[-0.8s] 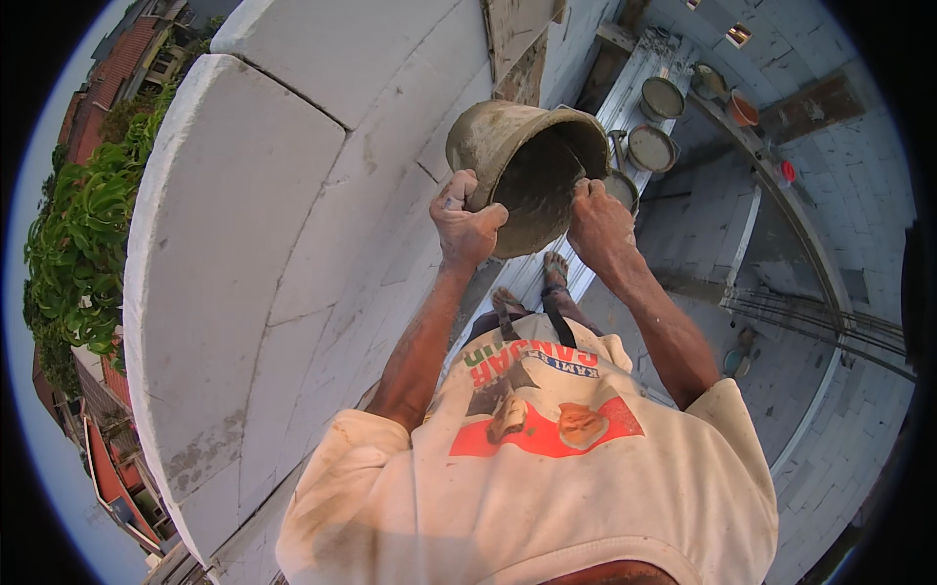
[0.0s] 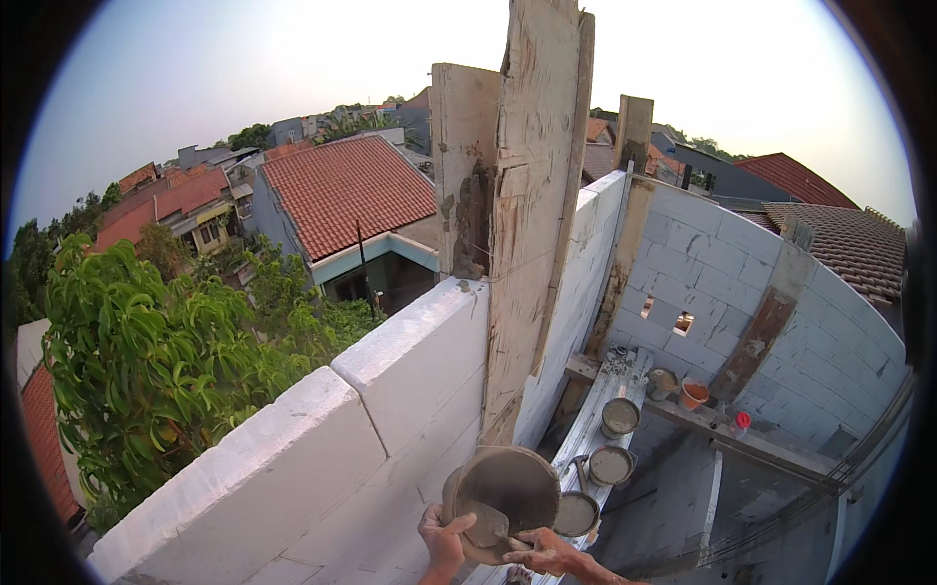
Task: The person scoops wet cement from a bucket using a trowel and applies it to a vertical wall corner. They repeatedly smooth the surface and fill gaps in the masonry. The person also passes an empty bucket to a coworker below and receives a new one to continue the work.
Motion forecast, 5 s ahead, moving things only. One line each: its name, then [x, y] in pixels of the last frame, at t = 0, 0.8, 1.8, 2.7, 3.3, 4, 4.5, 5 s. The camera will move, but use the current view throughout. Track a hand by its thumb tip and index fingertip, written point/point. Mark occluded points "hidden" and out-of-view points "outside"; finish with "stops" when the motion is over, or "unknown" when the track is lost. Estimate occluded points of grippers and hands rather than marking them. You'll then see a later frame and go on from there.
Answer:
steel trowel: [495, 529] [500, 343] outside outside [552, 571] [535, 570] [548, 570] [556, 529]
nearly empty cement bucket: [502, 500] [458, 566] outside [597, 575] [597, 575] [597, 575] [597, 575] hidden
bucket full of wet cement: [574, 513] [574, 513] [574, 513] [552, 535] [538, 549] [538, 549] [538, 549] hidden
left hand: [466, 512]/[453, 513] [440, 564]/[426, 562] [589, 559]/[581, 562] [564, 543]/[552, 556] [513, 543]/[517, 536] [503, 545]/[504, 535] outside outside
right hand: [504, 556]/[508, 549] [541, 364]/[524, 380] outside outside [552, 580]/[556, 582] [532, 572]/[535, 576] [550, 578]/[553, 581] [581, 547]/[594, 546]

